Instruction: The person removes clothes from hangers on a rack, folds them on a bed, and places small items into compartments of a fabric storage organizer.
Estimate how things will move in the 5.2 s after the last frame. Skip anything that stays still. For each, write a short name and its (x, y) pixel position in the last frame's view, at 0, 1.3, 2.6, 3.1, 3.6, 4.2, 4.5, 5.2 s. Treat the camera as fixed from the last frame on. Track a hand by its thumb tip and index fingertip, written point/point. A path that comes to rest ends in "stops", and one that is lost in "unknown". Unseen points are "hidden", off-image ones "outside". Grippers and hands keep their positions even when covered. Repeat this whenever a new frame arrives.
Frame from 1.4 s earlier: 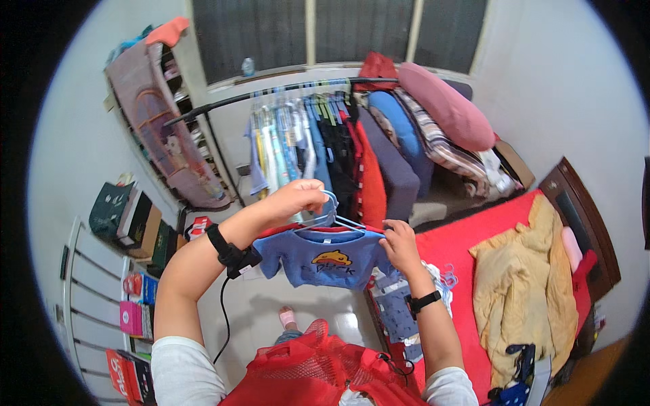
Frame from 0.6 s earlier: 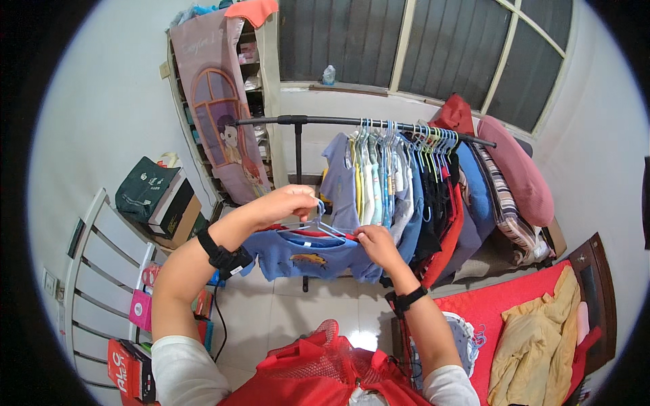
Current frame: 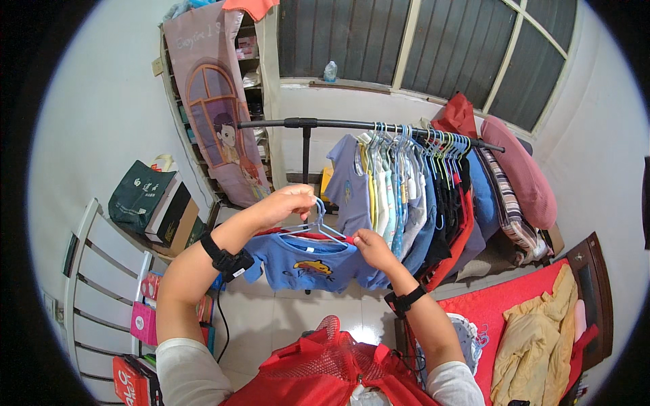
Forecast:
blue and red tops on hangers: (310, 264) (321, 257) (334, 185) (340, 182) (347, 189) hidden hidden hidden
gray patterned tops on hangers: (460, 338) (460, 338) (460, 338) (460, 338) (460, 338) (460, 338) (460, 338) (462, 355)
left hand: (316, 198)/(305, 206) (312, 186)/(308, 178) (355, 126)/(356, 111) (346, 131)/(355, 122) (348, 141)/(355, 123) (460, 303)/(471, 295) (447, 346)/(456, 339) (426, 352)/(442, 345)
right hand: (353, 239)/(355, 241) (342, 287)/(346, 273) (339, 207)/(348, 203) (342, 215)/(347, 201) (342, 256)/(344, 245) (459, 342)/(458, 343) (458, 383)/(455, 385) (459, 374)/(466, 373)

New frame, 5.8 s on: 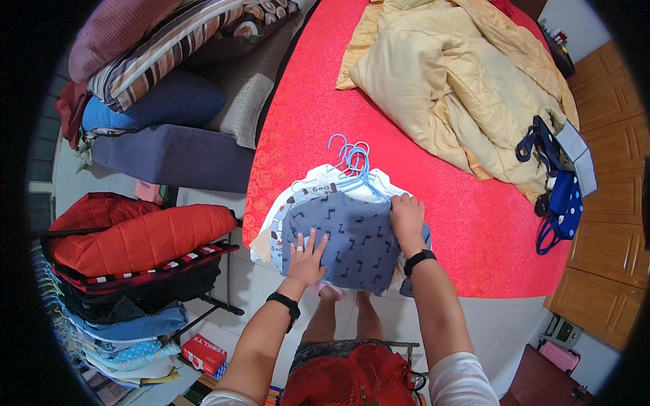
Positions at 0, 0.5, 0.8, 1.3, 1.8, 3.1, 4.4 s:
gray patterned tops on hangers: (347, 240) (345, 241) (343, 262) (329, 305) outside outside outside
right hand: (394, 210)/(398, 203) (397, 221)/(401, 220) (391, 246)/(397, 246) (386, 273)/(389, 264) (256, 354)/(246, 344) (186, 401)/(178, 394) (152, 375)/(146, 370)

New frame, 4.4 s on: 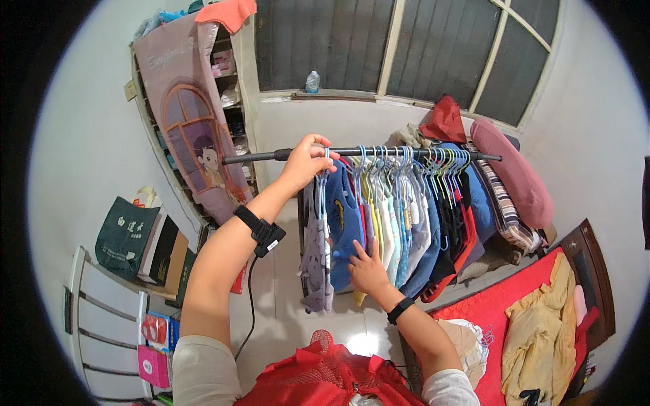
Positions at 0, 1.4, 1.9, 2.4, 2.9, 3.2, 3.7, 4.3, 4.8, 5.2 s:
gray patterned tops on hangers: (316, 244) (331, 220) (337, 221) (332, 221) (340, 210) stops
left hand: (330, 160)/(328, 146) (324, 149)/(326, 148) (323, 150)/(326, 149) (323, 149)/(325, 148) (323, 152)/(326, 148) (389, 231)/(399, 224) (456, 341)/(461, 337) (446, 347)/(450, 343) (461, 333)/(463, 331) (467, 332)/(469, 330)
right hand: (353, 274)/(353, 266) (350, 244)/(348, 237) (357, 243)/(356, 239) (353, 238)/(353, 236) (346, 270)/(349, 250) (379, 326)/(375, 311) (465, 380)/(463, 380) (469, 382)/(468, 381) (471, 372)/(472, 371) (475, 369)/(478, 369)

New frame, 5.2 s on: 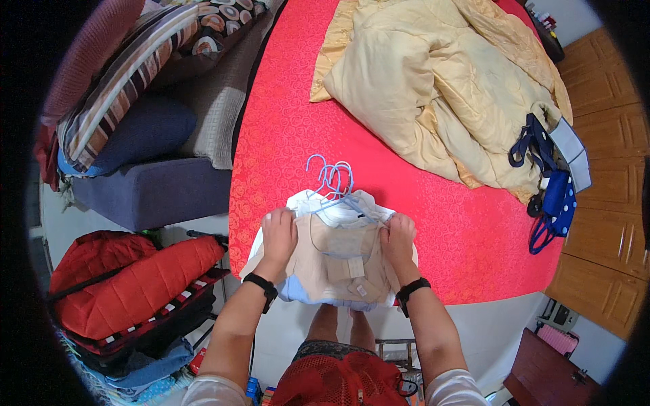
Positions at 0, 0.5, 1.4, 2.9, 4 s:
beige and pale tops on hangers: (339, 256) (337, 254) (331, 355) outside outside
left hand: (294, 222)/(292, 216) (293, 218)/(291, 210) (307, 359)/(285, 349) unknown
right hand: (385, 227)/(390, 220) (386, 223)/(391, 215) (388, 308)/(397, 300) outside outside

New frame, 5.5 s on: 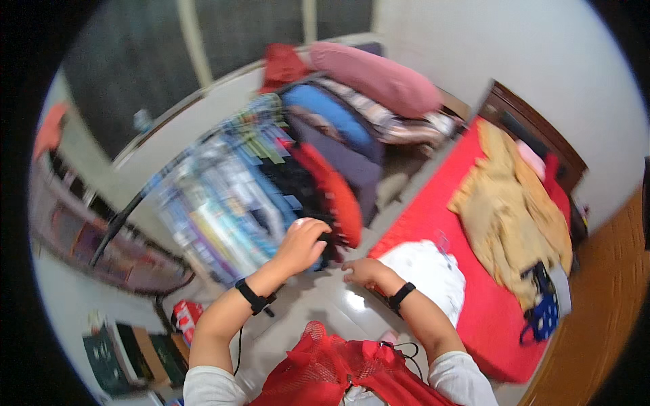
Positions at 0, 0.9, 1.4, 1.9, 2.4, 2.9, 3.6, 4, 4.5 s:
white tops on hangers: (427, 276) (428, 278) (423, 278) (421, 278) (427, 274) (445, 277) (406, 320) (349, 368) (303, 377)
left hand: (322, 245)/(326, 231) (406, 267)/(407, 263) (407, 252)/(409, 246) (407, 252)/(406, 247) (412, 250)/(411, 242) (453, 249)/(449, 250) (439, 273)/(431, 285) (346, 319)/(344, 328) (261, 353)/(260, 343)
right hand: (342, 281)/(342, 272) (452, 286)/(452, 285) (448, 280)/(450, 279) (448, 273)/(452, 272) (454, 274)/(457, 276) (460, 283)/(464, 282) (441, 283)/(448, 267) (361, 326)/(358, 310) (292, 341)/(294, 335)

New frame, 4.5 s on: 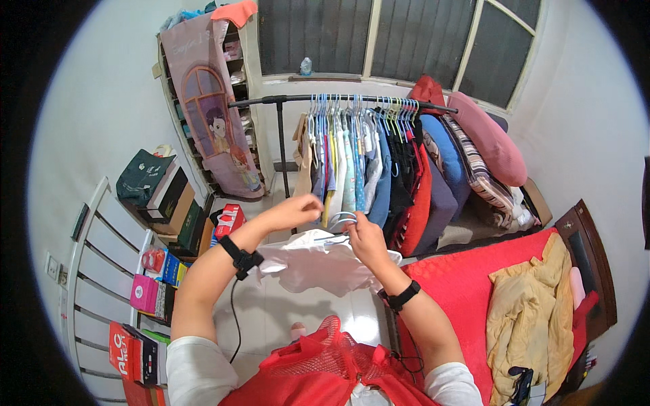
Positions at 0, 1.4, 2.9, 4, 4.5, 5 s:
white tops on hangers: (323, 264) (286, 229) (266, 228) (267, 218) stops
left hand: (320, 218)/(322, 216) (286, 202)/(287, 196) (257, 177)/(253, 184) (255, 179)/(253, 173) (240, 169)/(238, 165) (248, 167)/(241, 157)
right hand: (349, 223)/(352, 222) (311, 206)/(315, 203) (300, 212)/(300, 209) (311, 210)/(313, 199) (297, 227)/(300, 220) (281, 244)/(283, 230)

